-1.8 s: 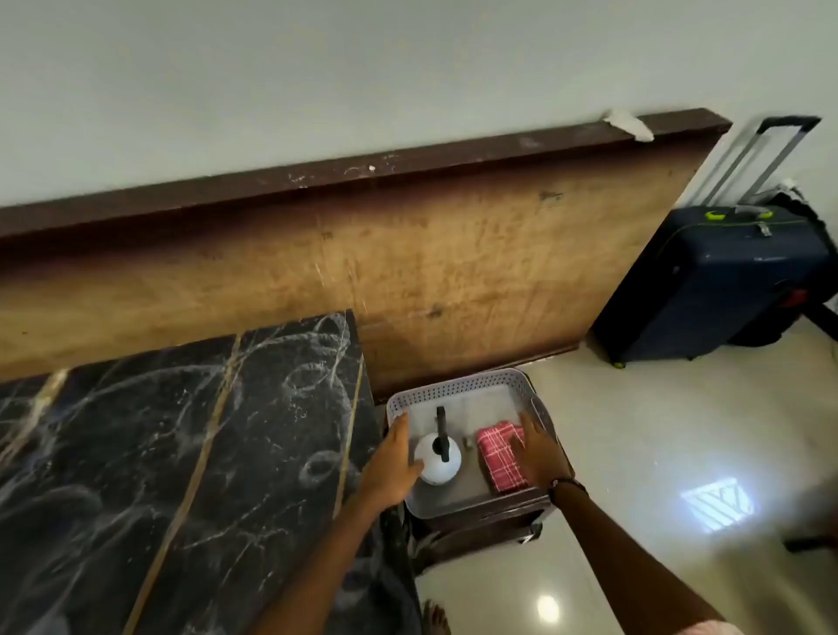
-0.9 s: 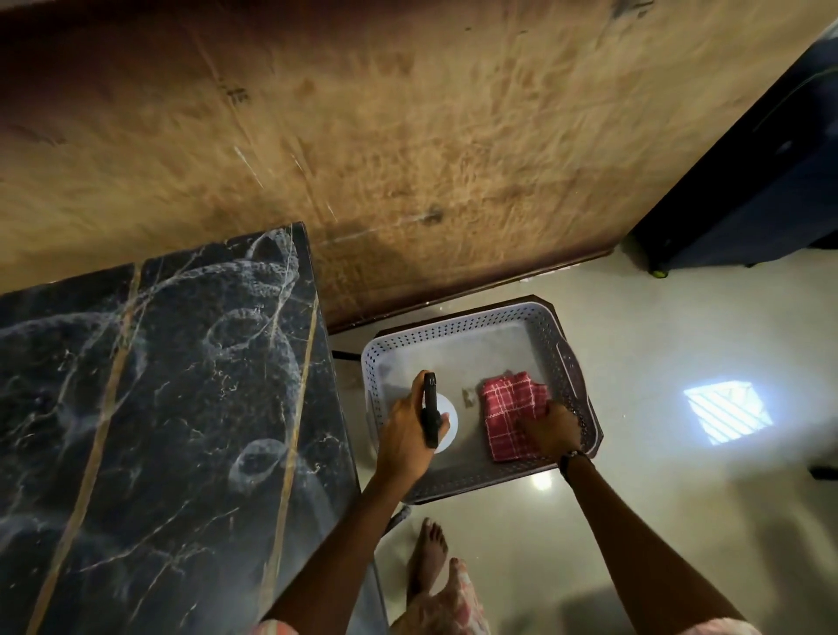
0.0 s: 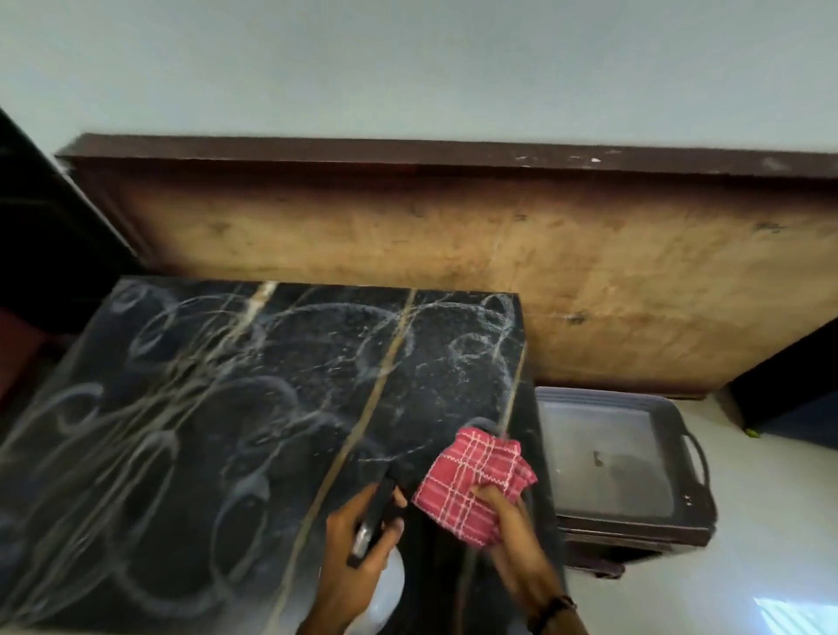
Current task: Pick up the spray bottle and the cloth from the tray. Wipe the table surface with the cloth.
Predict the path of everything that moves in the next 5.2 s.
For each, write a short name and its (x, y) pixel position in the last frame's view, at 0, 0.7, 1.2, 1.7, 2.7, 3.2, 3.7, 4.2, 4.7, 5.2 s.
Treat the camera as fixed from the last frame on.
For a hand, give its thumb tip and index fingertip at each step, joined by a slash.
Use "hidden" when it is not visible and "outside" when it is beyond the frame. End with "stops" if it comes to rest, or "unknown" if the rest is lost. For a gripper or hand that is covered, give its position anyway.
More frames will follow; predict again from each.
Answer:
white spray bottle with black trigger: (378, 576) outside outside outside outside outside outside outside outside outside
red checked cloth: (474, 484) (194, 532) (158, 532) (152, 517) (7, 524) (24, 560) (11, 565) (3, 497) (33, 465) (64, 501)
left hand: (402, 523)/(412, 504) (142, 600)/outside (93, 596)/(81, 623) (69, 584)/(75, 602) outside outside outside outside outside outside
right hand: (471, 492)/(471, 470) (214, 502)/(199, 499) (183, 497)/(167, 498) (163, 481)/(156, 486) outside/(20, 498) outside/(4, 565) outside outside outside/(15, 457) (22, 538)/(44, 487)

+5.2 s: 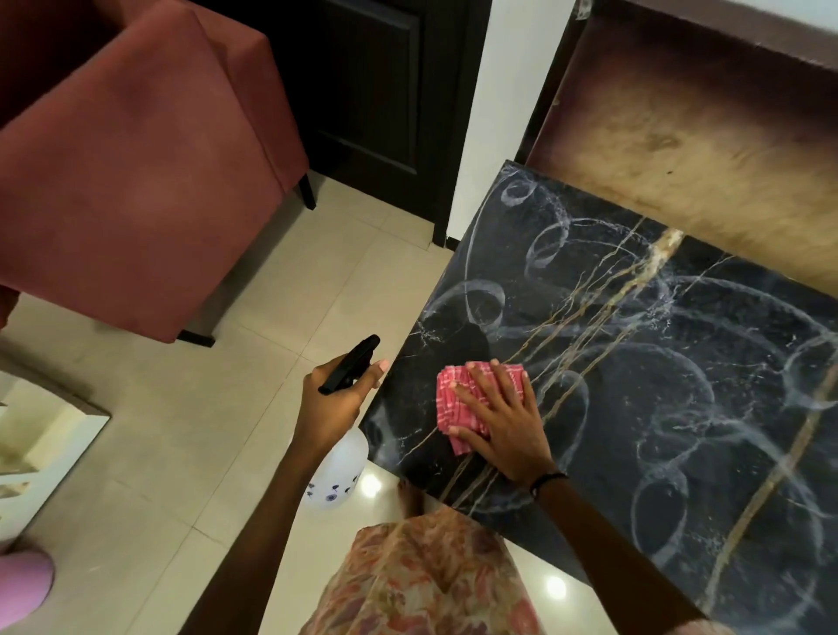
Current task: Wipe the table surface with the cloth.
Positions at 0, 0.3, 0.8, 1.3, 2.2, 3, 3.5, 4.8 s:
white spray bottle with black trigger: (342, 452) (351, 438) (386, 386) (404, 357) (461, 293) (480, 274) (483, 266) (477, 279)
red checked cloth: (478, 405) (452, 330) (490, 330) (480, 346) (514, 245) (506, 228) (549, 198) (613, 214)
left hand: (382, 360)/(378, 365) (387, 348)/(381, 329) (422, 310)/(420, 297) (438, 286)/(433, 296) (498, 226)/(492, 236) (501, 210)/(504, 216) (509, 200)/(505, 199) (514, 214)/(506, 221)
right hand: (454, 429)/(459, 382) (422, 346)/(435, 313) (468, 348)/(472, 315) (460, 368)/(461, 332) (491, 248)/(495, 237) (482, 237)/(484, 219) (524, 203)/(534, 185) (585, 216)/(599, 198)

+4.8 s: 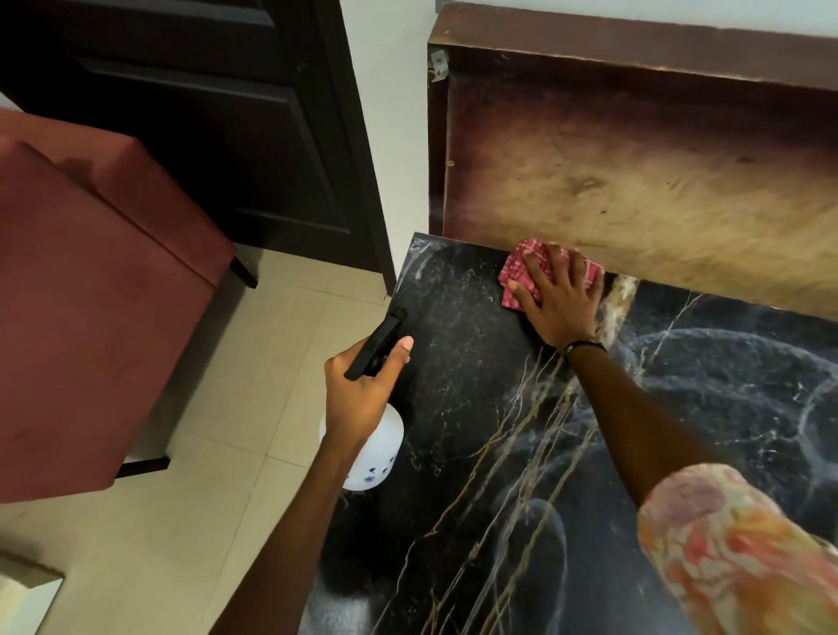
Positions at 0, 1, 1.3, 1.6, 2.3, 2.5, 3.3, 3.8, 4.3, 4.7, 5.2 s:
white spray bottle with black trigger: (375, 439) (468, 477) (464, 493) (466, 504) (450, 514) (438, 523) outside outside outside outside outside
red checked cloth: (547, 276) (632, 357) (623, 311) (604, 410) (582, 460) (598, 402) (541, 427) (594, 532) outside (495, 603) outside
left hand: (404, 342)/(404, 343) (507, 381)/(508, 400) (504, 404)/(502, 408) (491, 418)/(499, 421) (472, 443)/(490, 435) (464, 453)/(480, 443) (415, 546)/(436, 536) (397, 560)/(418, 575) (398, 595)/(419, 585) outside outside
right hand: (515, 287)/(528, 256) (609, 377)/(608, 335) (590, 320)/(597, 288) (581, 436)/(577, 389) (559, 488)/(555, 434) (560, 415)/(575, 375) (501, 443)/(518, 398) (560, 557)/(568, 496) outside/(514, 609) outside/(469, 572) outside/(484, 617)

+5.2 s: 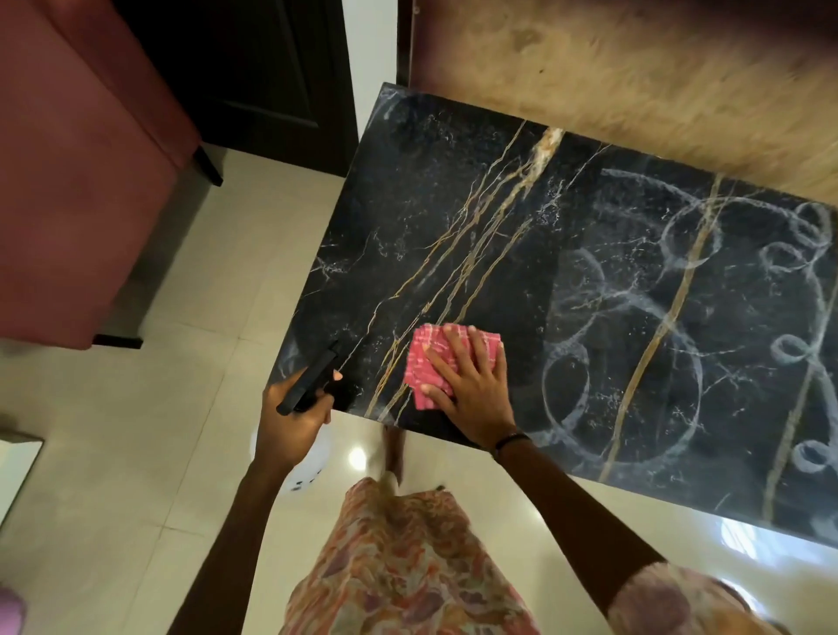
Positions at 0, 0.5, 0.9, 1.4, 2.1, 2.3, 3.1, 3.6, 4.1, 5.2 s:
white spray bottle with black trigger: (305, 449) (315, 473) (335, 490) (375, 497) (434, 491) (450, 470) (524, 397) (539, 376) (546, 359) (558, 287)
red checked cloth: (452, 364) (449, 409) (405, 378) (511, 379) (554, 391) (542, 435) (654, 455) (591, 399) (585, 318) (643, 262)
left hand: (324, 396)/(329, 405) (333, 414)/(338, 428) (358, 435)/(354, 449) (398, 436)/(407, 439) (462, 434)/(471, 429) (480, 415)/(490, 410) (548, 351)/(577, 344) (556, 330)/(584, 330) (554, 318)/(578, 320) (571, 241)/(593, 227)
right hand: (424, 386)/(431, 348) (436, 444)/(432, 401) (383, 406)/(384, 368) (489, 397)/(495, 363) (531, 407)/(536, 373) (529, 461)/(525, 425) (635, 474)/(641, 432) (579, 422)/(577, 383) (568, 333)/(563, 308) (628, 273)/(624, 251)

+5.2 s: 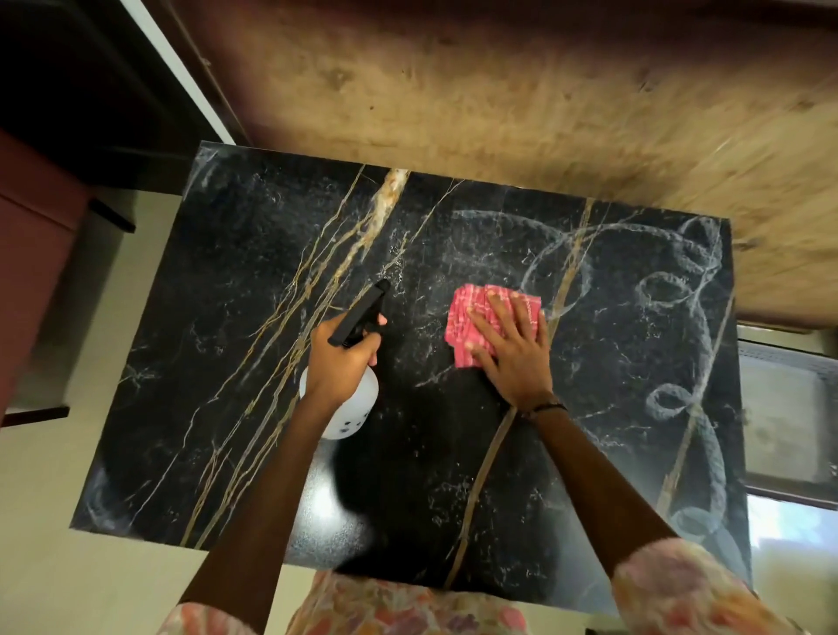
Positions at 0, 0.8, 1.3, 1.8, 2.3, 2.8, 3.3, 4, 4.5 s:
white spray bottle with black trigger: (348, 399) (369, 330) (369, 319) (363, 316) (376, 322) (430, 347) (487, 362) (495, 418) (499, 490)
red checked cloth: (492, 325) (471, 229) (496, 221) (411, 237) (490, 204) (581, 204) (609, 253) (606, 294) (581, 405)
left hand: (370, 337)/(386, 322) (393, 273)/(406, 265) (392, 266)/(405, 257) (395, 268)/(393, 270) (400, 271)/(412, 267) (459, 298)/(472, 289) (512, 309)/(526, 299) (510, 360)/(528, 347) (512, 429)/(528, 415)
right hand: (473, 341)/(477, 310) (450, 246)/(452, 218) (477, 236)/(481, 211) (404, 263)/(401, 240) (467, 222)/(474, 193) (554, 216)/(565, 187) (590, 271)/(590, 242) (586, 313)/(585, 286) (574, 434)/(562, 394)

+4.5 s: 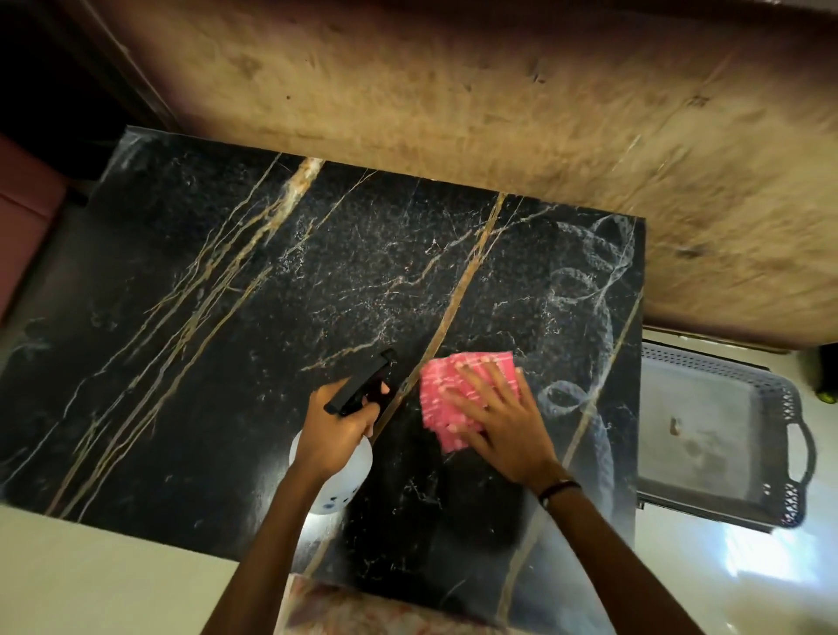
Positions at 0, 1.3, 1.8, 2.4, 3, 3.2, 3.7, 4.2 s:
white spray bottle with black trigger: (340, 470) outside outside (419, 578) (490, 447) (499, 417) (498, 372) (506, 369)
red checked cloth: (466, 395) (471, 557) (492, 557) (530, 477) (557, 377) (611, 322) (582, 302) (529, 257)
left hand: (368, 410)/(385, 396) (315, 579)/(335, 571) (346, 579)/(361, 604) (451, 502)/(478, 492) (520, 387)/(520, 387) (525, 357)/(544, 344) (525, 313)/(535, 303) (532, 312)/(526, 312)
right hand: (454, 424)/(449, 384) (456, 585)/(455, 536) (475, 585)/(479, 536) (515, 503)/(515, 459) (545, 400)/(543, 361) (588, 342)/(594, 311) (563, 322)/(565, 289) (513, 277)/(513, 254)

